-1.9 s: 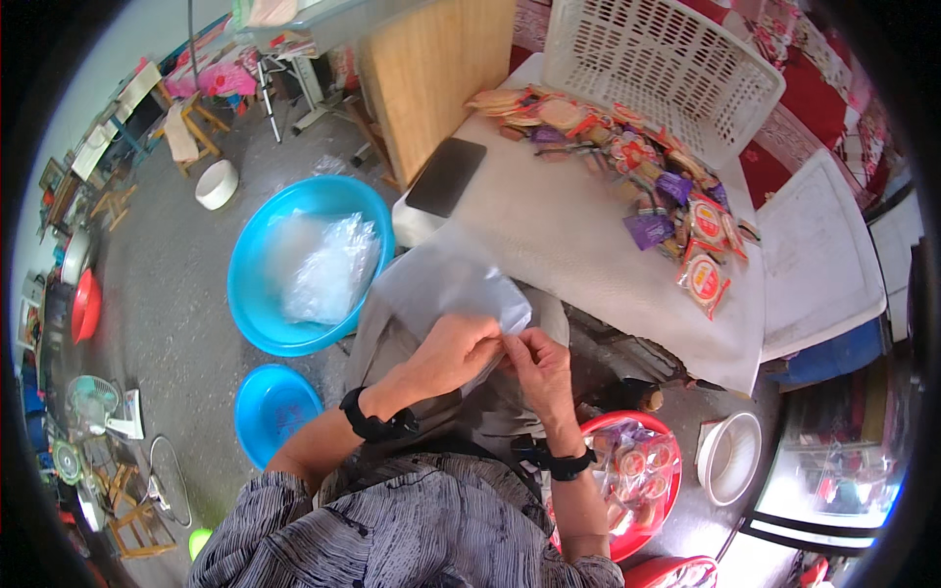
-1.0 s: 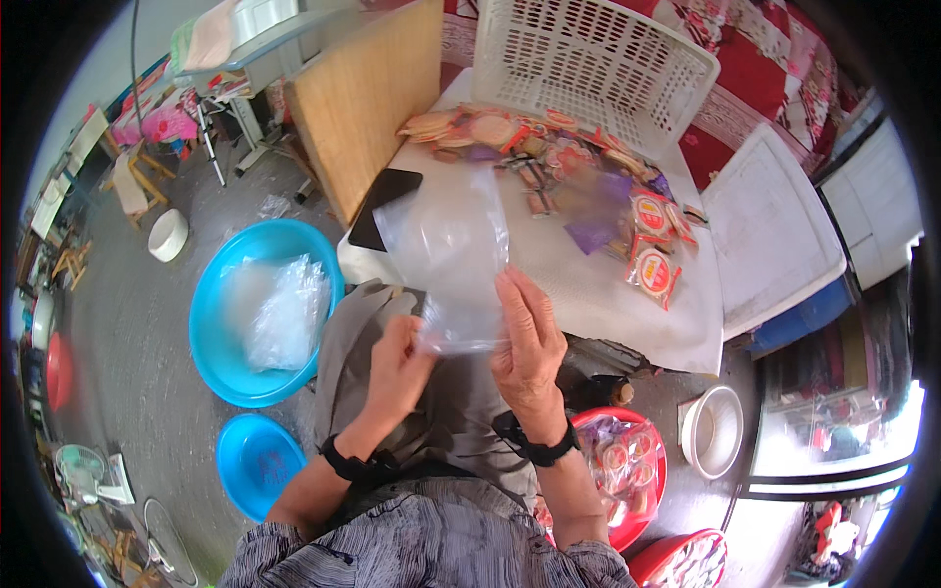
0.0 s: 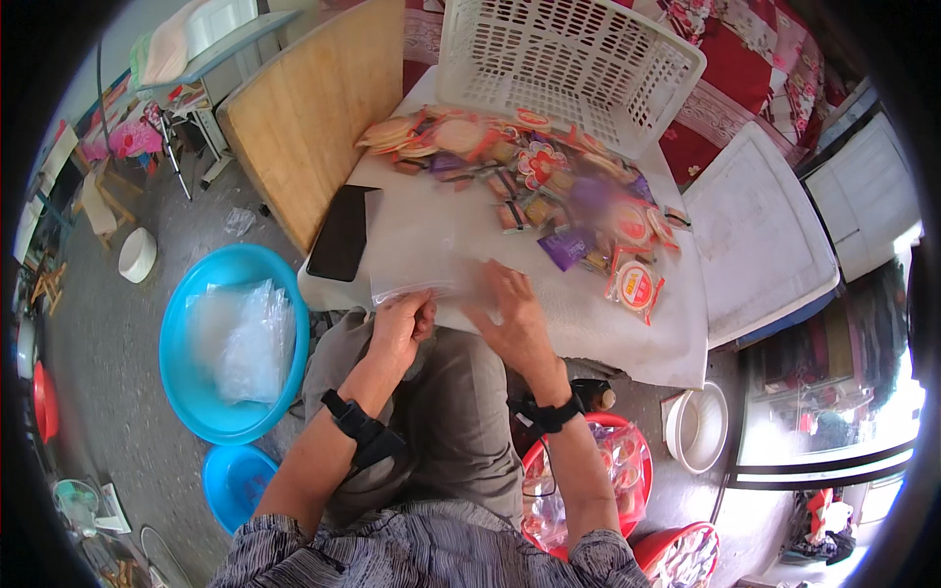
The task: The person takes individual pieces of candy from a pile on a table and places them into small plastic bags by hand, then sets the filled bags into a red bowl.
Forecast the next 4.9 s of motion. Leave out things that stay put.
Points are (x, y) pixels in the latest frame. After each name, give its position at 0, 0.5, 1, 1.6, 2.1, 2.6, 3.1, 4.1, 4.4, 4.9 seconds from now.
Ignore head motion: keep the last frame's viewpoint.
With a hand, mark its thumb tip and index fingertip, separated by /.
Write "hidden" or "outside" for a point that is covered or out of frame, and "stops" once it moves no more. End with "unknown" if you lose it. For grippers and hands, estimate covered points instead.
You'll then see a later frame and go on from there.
clear plastic zip bag: (415, 247) (430, 254) (428, 257) (446, 260) (436, 258) (448, 254) (450, 272) (432, 277) stops
small wrapped tan candy: (538, 210) (538, 210) (526, 245) (477, 298) (454, 273) (458, 216) (459, 220) stops
small wrapped tan candy: (510, 216) (510, 216) (510, 216) (510, 216) (510, 216) (510, 216) (510, 216) (497, 258) (494, 258) (503, 268)
left hand: (429, 290)/(430, 295) (446, 296)/(449, 306) (449, 299)/(445, 313) (455, 298)/(460, 306) (456, 304)/(461, 307) (452, 306)/(458, 311) (444, 313)/(452, 322) (439, 313)/(436, 327) (439, 319)/(437, 334) (446, 321)/(440, 338)
right hand: (477, 305)/(489, 272) (557, 228)/(566, 218) (543, 253)/(545, 251) (498, 301)/(495, 299) (450, 318)/(447, 291) (436, 265)/(444, 243) (437, 343)/(433, 320) (523, 252)/(528, 247) (503, 265)/(507, 238) (499, 288)/(514, 260)

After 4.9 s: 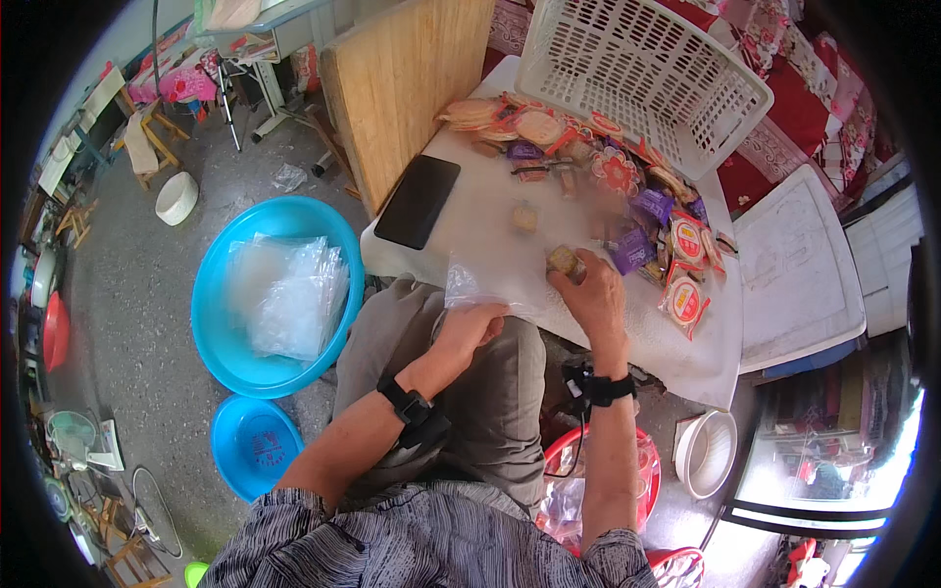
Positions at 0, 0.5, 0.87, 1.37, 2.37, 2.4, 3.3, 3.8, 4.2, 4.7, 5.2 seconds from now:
clear plastic zip bag: (493, 262) (492, 261) (506, 262) (505, 255) (499, 237) (501, 237) (498, 242) (497, 245) (494, 243) (497, 246) (503, 244)
small wrapped tan candy: (563, 262) (559, 266) (521, 346) (506, 284) (477, 199) stops
small wrapped tan candy: hidden hidden hidden hidden hidden hidden hidden hidden (559, 245) (561, 239) (521, 318)
left hand: (502, 304)/(493, 320) (503, 303)/(496, 320) (509, 315)/(505, 325) (507, 312)/(514, 305) (500, 287)/(504, 293) (501, 286)/(505, 294) (502, 294)/(498, 305) (505, 294)/(497, 304) (504, 294)/(495, 307) (500, 291)/(495, 308) (510, 294)/(511, 303)
right hand: (556, 281)/(574, 255) (564, 278)/(579, 257) (526, 364)/(535, 342) (502, 309)/(508, 293) (477, 246)/(480, 210) (478, 244)/(481, 208) (556, 219)/(556, 212) (538, 178)/(546, 173) (593, 253)/(586, 251) (555, 239)/(583, 235) (518, 326)/(533, 313)

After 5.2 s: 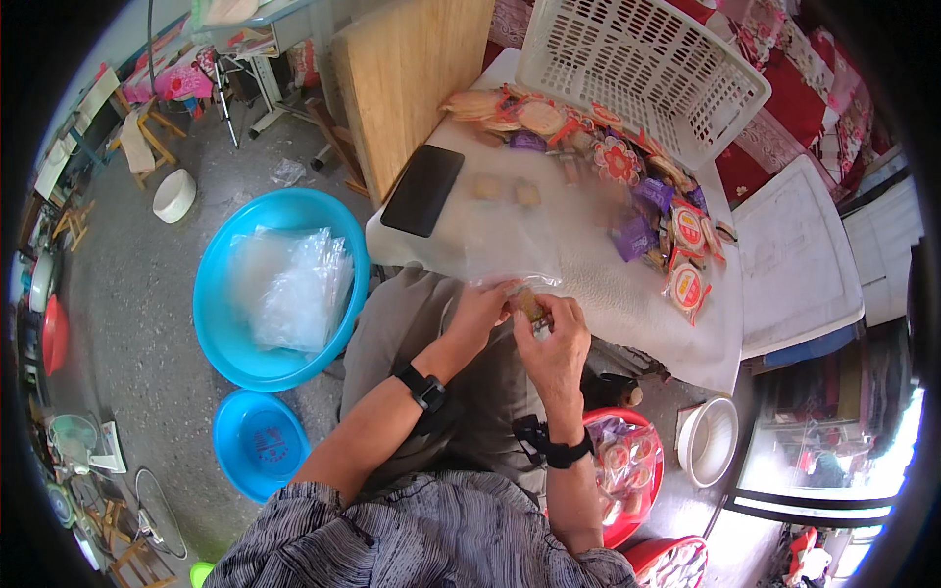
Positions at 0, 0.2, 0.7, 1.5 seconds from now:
small wrapped tan candy: (528, 306) (533, 280) (518, 254) (527, 232)
right hand: (525, 313)/(540, 300) (522, 282)/(540, 270) (492, 290)/(504, 266) (518, 296)/(518, 292)

